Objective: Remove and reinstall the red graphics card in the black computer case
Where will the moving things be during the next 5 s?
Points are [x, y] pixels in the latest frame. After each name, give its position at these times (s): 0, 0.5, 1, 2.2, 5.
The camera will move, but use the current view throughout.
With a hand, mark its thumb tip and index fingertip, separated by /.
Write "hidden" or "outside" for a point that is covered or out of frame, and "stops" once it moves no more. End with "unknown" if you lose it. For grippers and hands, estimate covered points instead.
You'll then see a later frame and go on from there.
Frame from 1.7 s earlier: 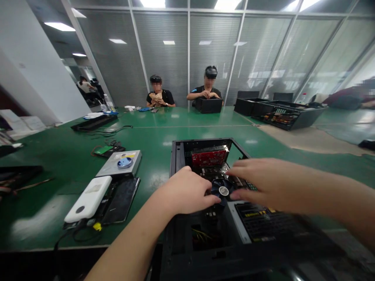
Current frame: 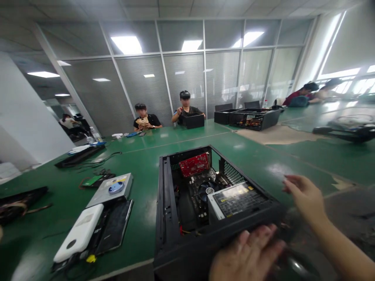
black open computer case with large red card: [197, 169] [195, 164] [186, 121] stops

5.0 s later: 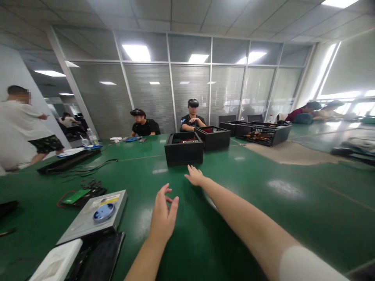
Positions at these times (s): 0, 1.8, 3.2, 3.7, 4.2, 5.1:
black open computer case with large red card: [213, 138] [242, 216] [243, 220] [239, 218] [220, 197] [196, 134]
left hand: [175, 195]/[168, 183] [181, 192]/[184, 187] [184, 195]/[184, 189] [182, 194]/[182, 188] [159, 196]/[158, 189] [175, 192]/[174, 187]
right hand: [189, 181]/[189, 174] [217, 177]/[213, 167] [217, 173]/[214, 168] [265, 194]/[263, 191] [232, 217]/[246, 232] unknown

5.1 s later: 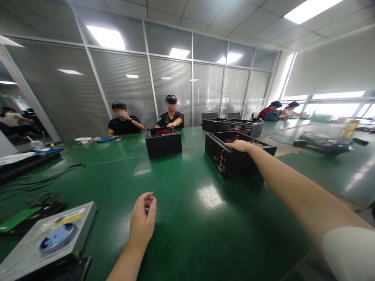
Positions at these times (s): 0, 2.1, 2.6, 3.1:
black open computer case with slim red card: hidden [215, 252] [212, 245] [208, 235]

